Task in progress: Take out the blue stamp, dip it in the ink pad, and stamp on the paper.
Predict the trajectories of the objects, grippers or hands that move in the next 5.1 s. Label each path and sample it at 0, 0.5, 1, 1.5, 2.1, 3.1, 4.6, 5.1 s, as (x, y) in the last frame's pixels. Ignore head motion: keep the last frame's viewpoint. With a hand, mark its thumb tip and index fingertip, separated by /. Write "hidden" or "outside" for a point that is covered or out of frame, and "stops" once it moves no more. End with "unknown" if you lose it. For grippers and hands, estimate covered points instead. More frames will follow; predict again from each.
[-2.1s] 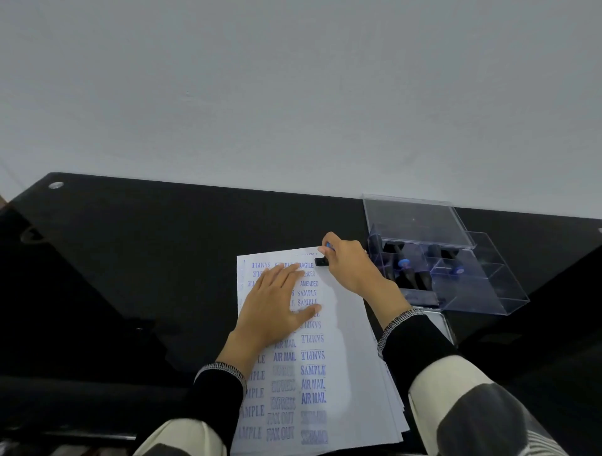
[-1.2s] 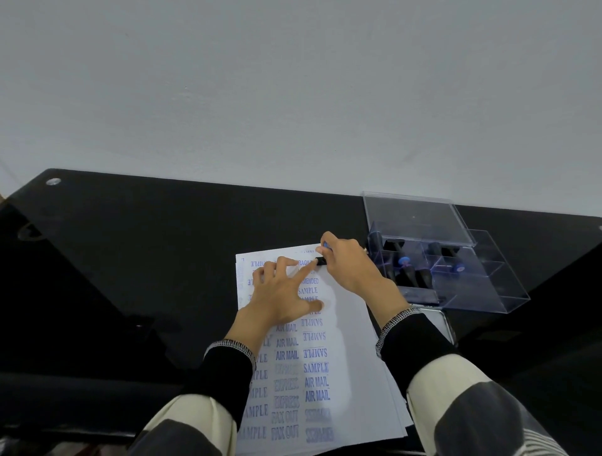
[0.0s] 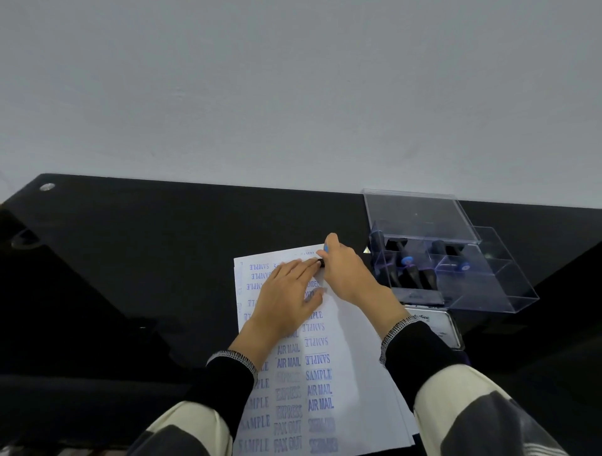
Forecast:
black rubber stamp with blue cap: (326, 256) (326, 257) (325, 256) (325, 255) (324, 256) (343, 244) (354, 295) (360, 301)
left hand: (323, 285)/(318, 258) (322, 285)/(316, 258) (323, 286)/(317, 258) (323, 285)/(316, 256) (323, 286)/(317, 258) (293, 265)/(285, 244) (270, 307)/(241, 286) (261, 289)/(256, 288)
right hand: (316, 254)/(324, 252) (318, 254)/(325, 253) (318, 251)/(325, 254) (318, 250)/(323, 251) (319, 253)/(324, 253) (347, 231)/(347, 238) (352, 302)/(341, 294) (360, 309)/(350, 295)

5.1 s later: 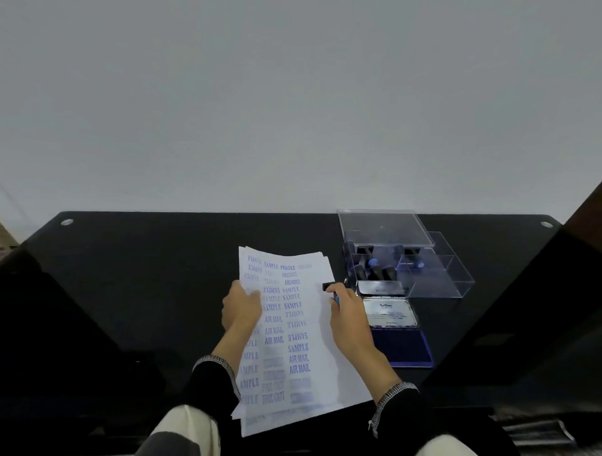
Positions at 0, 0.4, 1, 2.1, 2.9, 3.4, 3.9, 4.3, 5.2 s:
black rubber stamp with blue cap: (333, 291) (341, 280) (349, 245) (343, 266) (338, 281) (350, 289) (404, 317) (404, 334) (397, 329)
stack of stamped white paper: (296, 331) (281, 293) (283, 244) (287, 237) (288, 311) (294, 327) stops
left hand: (253, 289)/(250, 289) (242, 256)/(242, 250) (237, 218)/(233, 211) (245, 241)/(241, 243) (242, 310)/(239, 299) (303, 300)/(302, 277) (355, 325)/(355, 309) (379, 362)/(371, 322) (378, 359)/(369, 322)
right hand: (333, 298)/(325, 288) (339, 278)/(332, 268) (336, 239)/(339, 232) (332, 258)/(331, 252) (332, 296)/(328, 279) (349, 287)/(350, 290) (398, 307)/(396, 319) (398, 322)/(401, 330) (395, 322)/(399, 325)

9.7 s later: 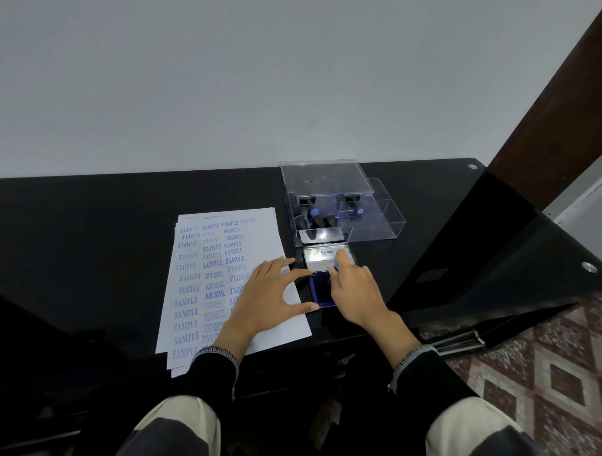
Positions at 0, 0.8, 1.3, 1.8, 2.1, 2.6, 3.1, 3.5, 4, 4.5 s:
black rubber stamp with blue cap: (335, 270) (317, 257) (272, 248) (266, 228) (252, 216) (247, 222) stops
stack of stamped white paper: (232, 283) (232, 283) (236, 284) (237, 292) (243, 291) stops
left hand: (316, 302)/(310, 269) (216, 253)/(224, 237) (209, 262)/(177, 253) (243, 252)/(231, 232) (243, 257)/(230, 235) (232, 249)/(227, 227) (230, 248)/(233, 228) (243, 247)/(234, 226) stops
right hand: (332, 267)/(333, 263) (310, 255)/(315, 260) (267, 248)/(269, 247) (261, 224)/(266, 232) (248, 200)/(254, 212) (240, 208)/(248, 217) (239, 211)/(245, 216) (236, 212)/(242, 217) stops

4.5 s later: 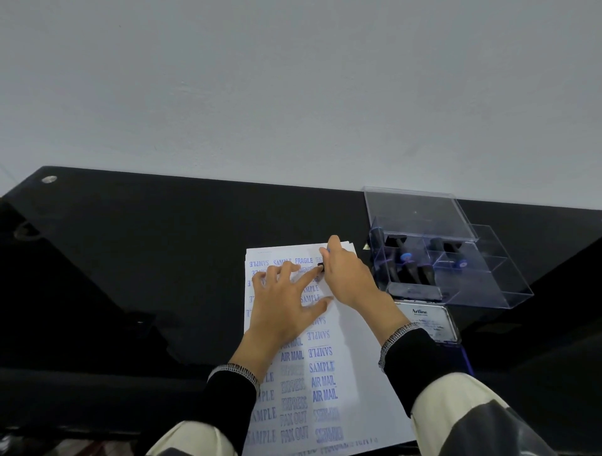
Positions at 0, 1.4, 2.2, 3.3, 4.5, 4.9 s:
left hand: (329, 293)/(315, 264) (284, 277)/(278, 267) (299, 284)/(283, 260) (307, 290)/(287, 255) stops

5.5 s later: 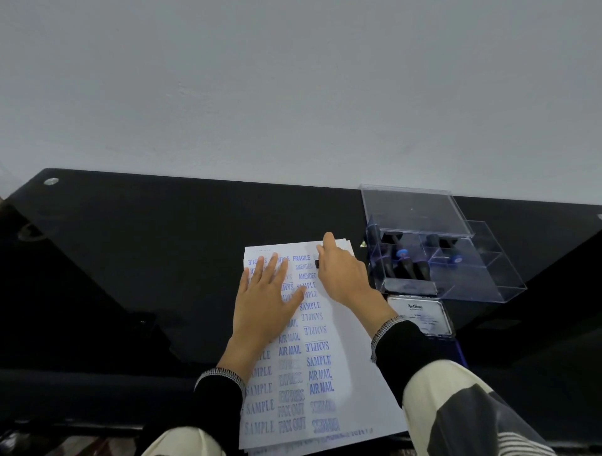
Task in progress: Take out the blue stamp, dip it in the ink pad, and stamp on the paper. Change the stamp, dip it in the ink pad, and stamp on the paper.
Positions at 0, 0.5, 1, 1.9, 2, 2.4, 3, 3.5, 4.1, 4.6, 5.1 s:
black rubber stamp with blue cap: (320, 260) (354, 236) (372, 249) (372, 317) (372, 318) (364, 307) (431, 277) (432, 237) (414, 232) (416, 236) (418, 240)
stack of stamped white paper: (315, 338) (315, 338) (315, 338) (316, 340) (316, 340) (311, 309) (308, 313) stops
left hand: (303, 284)/(284, 251) (302, 284)/(284, 253) (298, 282)/(283, 267) (336, 452)/(333, 344) (330, 451)/(333, 344) (310, 399)/(321, 327) (357, 294)/(356, 279) (350, 282)/(344, 262) (351, 281)/(344, 261) (351, 282)/(344, 262) (355, 273)/(352, 261)
right hand: (319, 246)/(323, 247) (368, 215)/(361, 228) (377, 238)/(372, 247) (367, 316)/(360, 319) (367, 317)/(360, 319) (360, 311)/(352, 306) (422, 269)/(422, 271) (425, 234)/(432, 236) (418, 226)/(428, 219) (414, 235)/(425, 227) (464, 247)/(455, 247)

